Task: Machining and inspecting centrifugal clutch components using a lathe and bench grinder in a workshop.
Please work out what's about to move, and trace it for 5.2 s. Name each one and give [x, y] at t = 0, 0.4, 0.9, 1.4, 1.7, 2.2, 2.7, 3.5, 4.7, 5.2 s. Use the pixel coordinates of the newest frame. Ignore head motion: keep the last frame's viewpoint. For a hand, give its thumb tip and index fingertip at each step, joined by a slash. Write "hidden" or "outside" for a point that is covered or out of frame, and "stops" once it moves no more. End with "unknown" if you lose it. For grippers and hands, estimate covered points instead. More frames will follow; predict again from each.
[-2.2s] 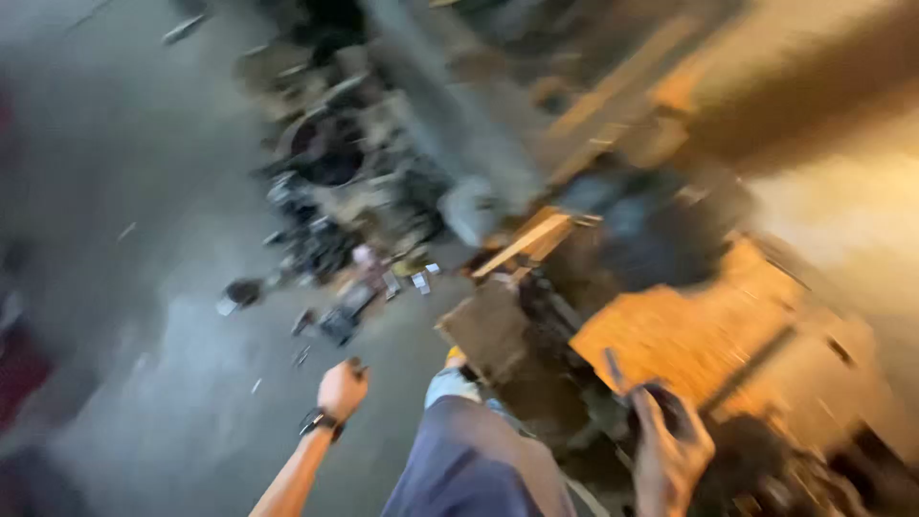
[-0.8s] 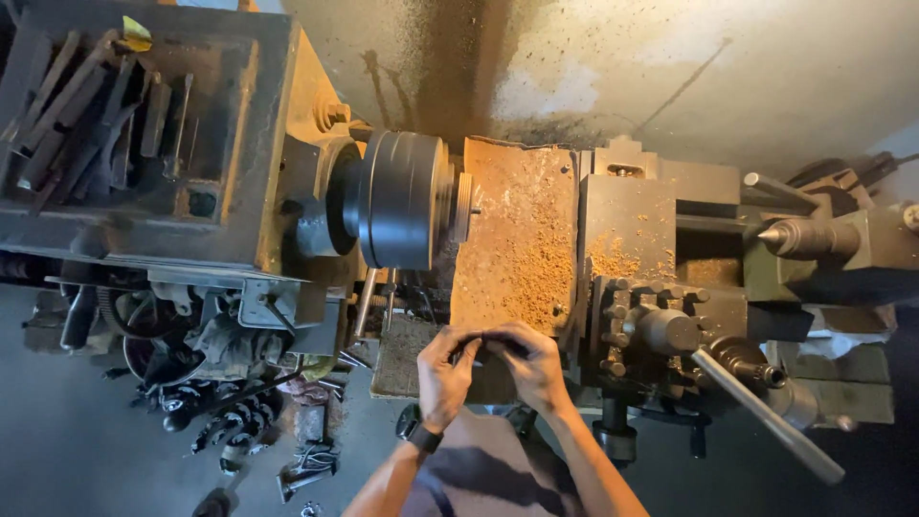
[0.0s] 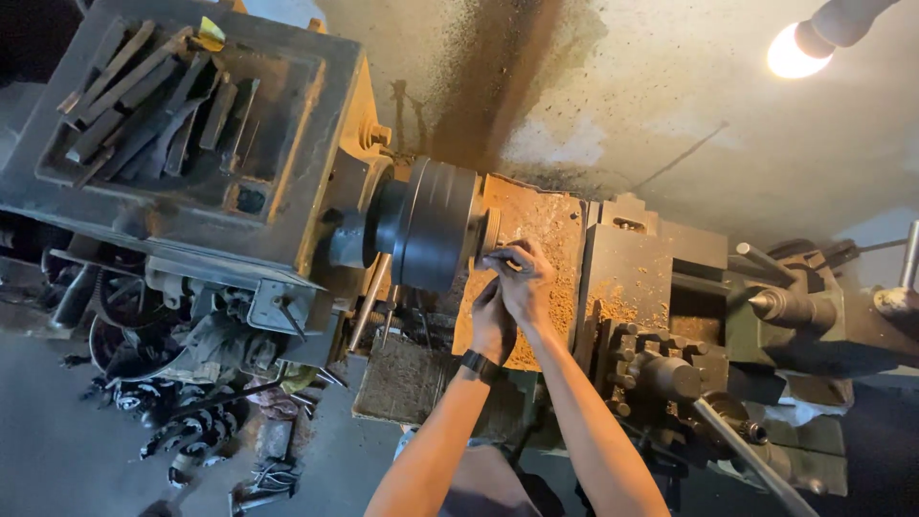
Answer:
small dark hand scraper: [501, 263] [496, 267] [499, 268] [505, 282] [500, 267] [495, 269] [496, 283] [489, 282] stops
left hand: [503, 284]/[511, 275] [498, 287]/[504, 278] [504, 287]/[512, 284] [493, 292]/[500, 287] [492, 292]/[498, 280] [487, 291]/[494, 281] [483, 296]/[490, 288] [475, 299]/[484, 290] [474, 295]/[485, 283] [476, 296]/[486, 283]
right hand: [487, 262]/[494, 255] [479, 264]/[488, 257] [488, 263]/[494, 259] [495, 278]/[500, 269] [491, 259]/[496, 255] [487, 259]/[494, 258] [494, 275]/[499, 270] [485, 273]/[493, 277] stops

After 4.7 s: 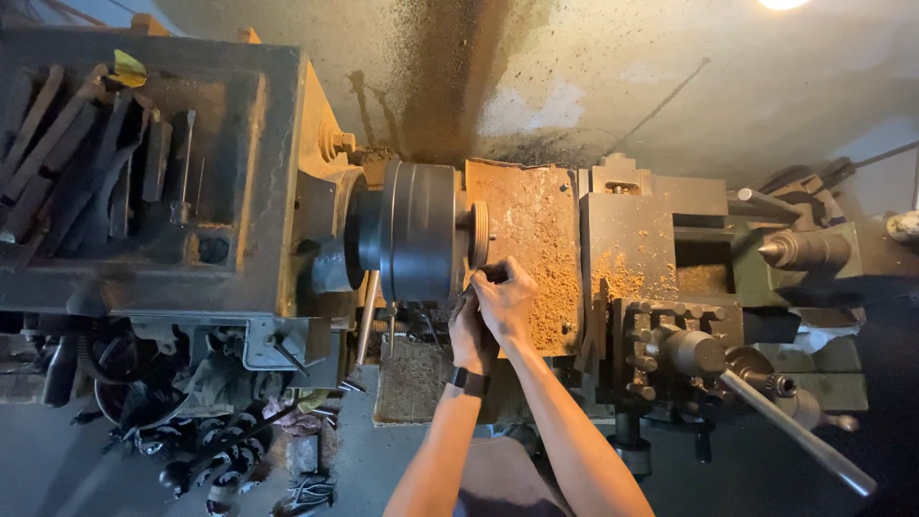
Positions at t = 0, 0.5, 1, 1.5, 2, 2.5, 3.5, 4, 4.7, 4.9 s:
thin screwdriver with dark handle: [185, 168] [185, 168] [185, 168] [185, 168] [185, 168] [185, 168] hidden hidden [535, 307] [540, 239]
small dark hand scraper: [484, 276] [485, 274] [489, 276] [489, 271] [491, 270] [503, 348] [512, 325] [461, 362] [515, 308] [516, 244]
thin lathe switch lever: [289, 355] [289, 355] [289, 355] [289, 355] [289, 355] [274, 357] [258, 366] stops
left hand: [471, 292]/[481, 277] [474, 293]/[482, 277] [475, 290]/[483, 274] [489, 291]/[494, 278] [490, 288]/[498, 277] [296, 360]/[256, 361] [79, 137]/[80, 137] [179, 195]/[154, 176] [434, 293]/[442, 262] [458, 243]/[461, 230]
right hand: [479, 271]/[489, 277] [481, 271]/[494, 278] [485, 271]/[493, 278] [482, 268]/[489, 262] [484, 265]/[493, 258] [498, 334]/[498, 317] [526, 304]/[515, 303] [447, 358]/[446, 351] [526, 304]/[514, 293] [536, 230]/[516, 230]

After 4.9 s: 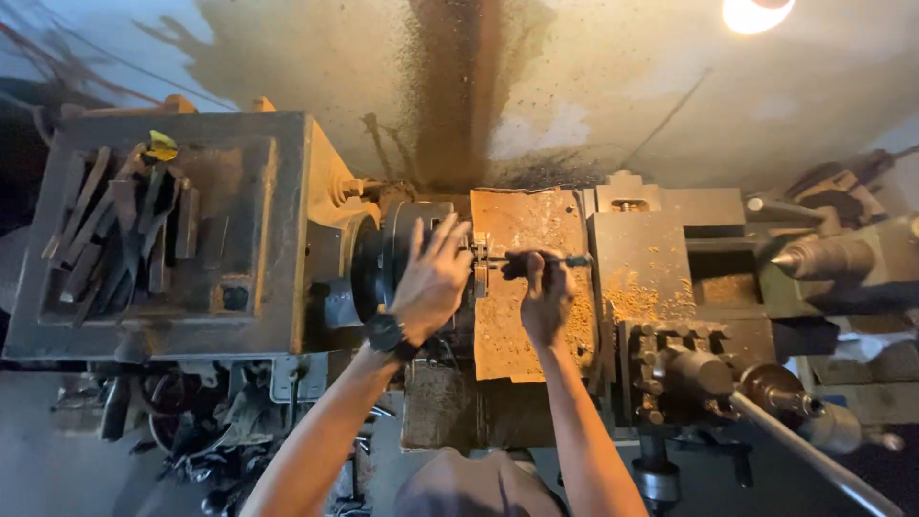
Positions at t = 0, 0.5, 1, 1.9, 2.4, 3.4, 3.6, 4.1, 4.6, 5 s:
thin screwdriver with dark handle: [543, 260] [497, 236] [503, 231] [486, 342] [510, 333] [525, 267] [515, 255] [490, 216] [564, 178] [549, 337]
small dark hand scraper: [517, 267] hidden hidden [456, 358] [484, 338] [502, 269] [504, 261] [511, 236] [520, 200] [518, 348]
cylindrical lathe chuck: [424, 263] [426, 261] [424, 261] [411, 264] [415, 264] [410, 264] [411, 265] [418, 259] [405, 281] [405, 281]
left hand: [463, 269]/[465, 257] [478, 259]/[480, 250] [469, 258]/[477, 250] [206, 307]/[209, 291] [400, 223]/[376, 215] [437, 301]/[436, 286] [450, 261]/[452, 256] [463, 251]/[466, 244] [203, 323]/[200, 312] [298, 288]/[284, 272]
right hand: [534, 253]/[517, 254] [493, 241]/[493, 242] [495, 235]/[494, 245] [471, 337]/[461, 343] [493, 334]/[487, 327] [520, 263]/[513, 257] [509, 247]/[500, 244] [485, 224]/[492, 235] [540, 188]/[520, 201] [536, 332]/[537, 327]

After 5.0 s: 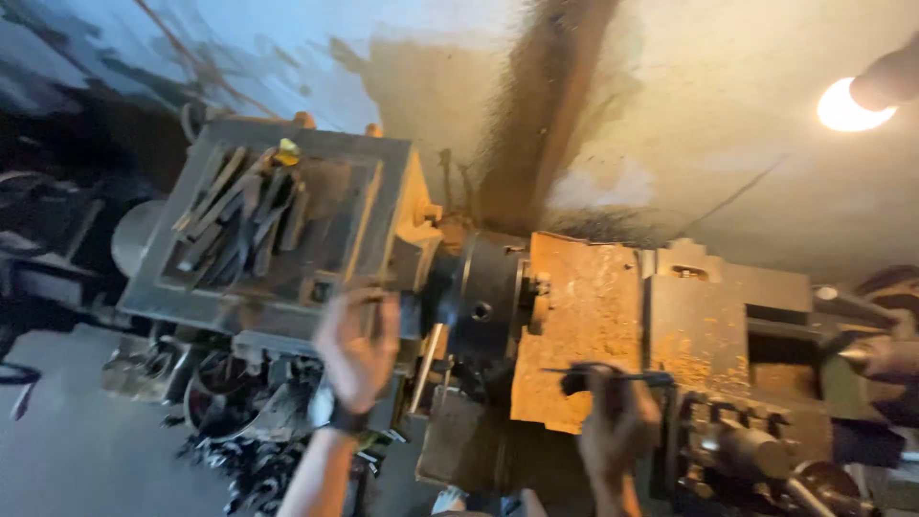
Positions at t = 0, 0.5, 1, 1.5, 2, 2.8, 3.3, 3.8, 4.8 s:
thin screwdriver with dark handle: [615, 375] [602, 403] [620, 373] [582, 287] [573, 257] [419, 234] [313, 218] stops
small dark hand scraper: [577, 382] [576, 411] [586, 369] hidden hidden hidden hidden hidden hidden
left hand: [394, 286]/[385, 269] [463, 245]/[452, 260] [441, 359]/[432, 347] [531, 291]/[526, 290] [540, 285]/[540, 275] [275, 308]/[271, 289] [354, 428]/[349, 408] [478, 399]/[466, 404] [431, 438]/[422, 410]
right hand: [599, 369]/[599, 365] [593, 397]/[581, 395] [604, 362]/[598, 359] [578, 282]/[572, 280] [571, 268]/[573, 266] [484, 214]/[468, 195] [342, 246]/[330, 223] [463, 489]/[469, 485] [547, 363]/[555, 336]

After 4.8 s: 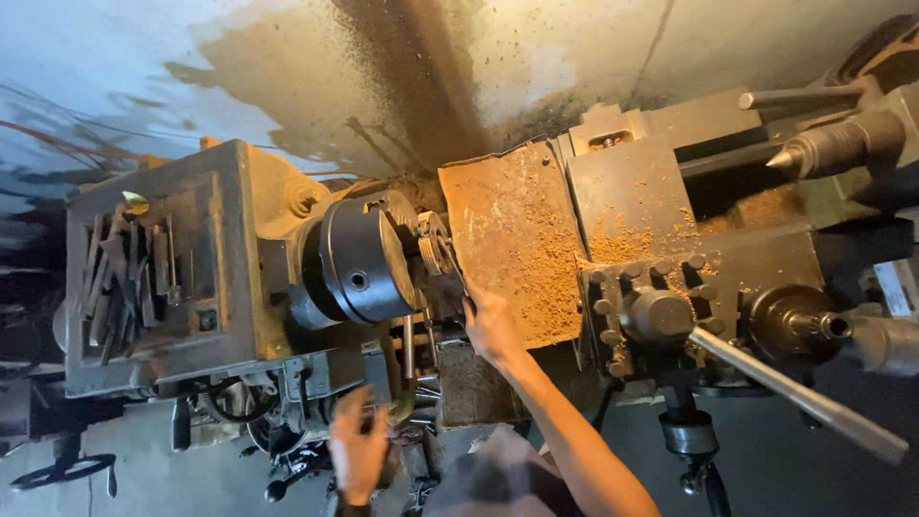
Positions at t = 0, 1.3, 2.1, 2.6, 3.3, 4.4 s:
round centrifugal clutch shoe assembly: [435, 244] [435, 244] [435, 244] [435, 244] [438, 247] [488, 237]
long flat metal file: [458, 276] [467, 273] [478, 311] hidden hidden hidden
left hand: [383, 408]/[367, 386] [316, 397]/[309, 406] [429, 417]/[418, 401] [428, 468]/[423, 455] [450, 294]/[461, 283] [501, 240]/[484, 242]
right hand: [464, 301]/[463, 272] [472, 292]/[467, 273] [472, 336]/[474, 324] [442, 350]/[447, 337] [452, 230]/[456, 238] [517, 230]/[513, 232]

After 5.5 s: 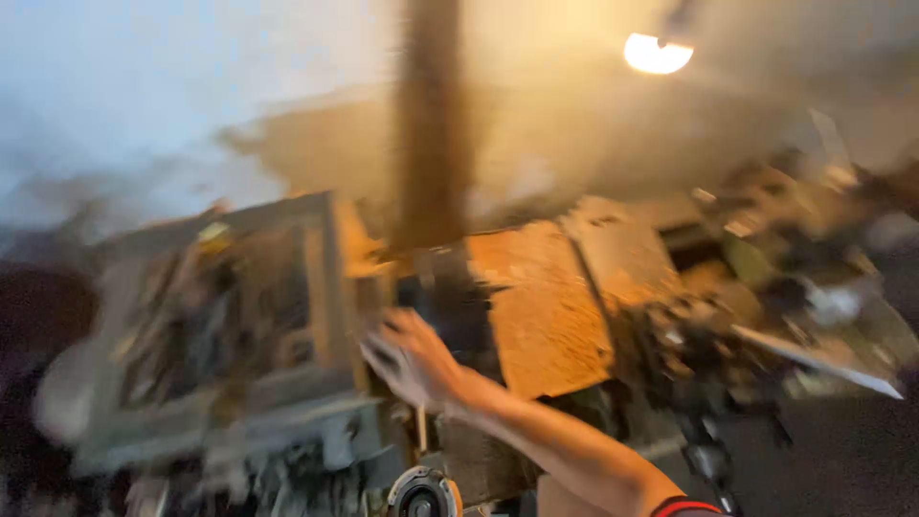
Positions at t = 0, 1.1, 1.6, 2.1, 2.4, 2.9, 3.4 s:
steel clutch drum with central hub: hidden [761, 342] [770, 446] outside outside outside outside
right hand: [377, 359]/[364, 340] [768, 370]/[772, 345] [742, 325]/[749, 312] [801, 491]/[797, 499] outside outside outside

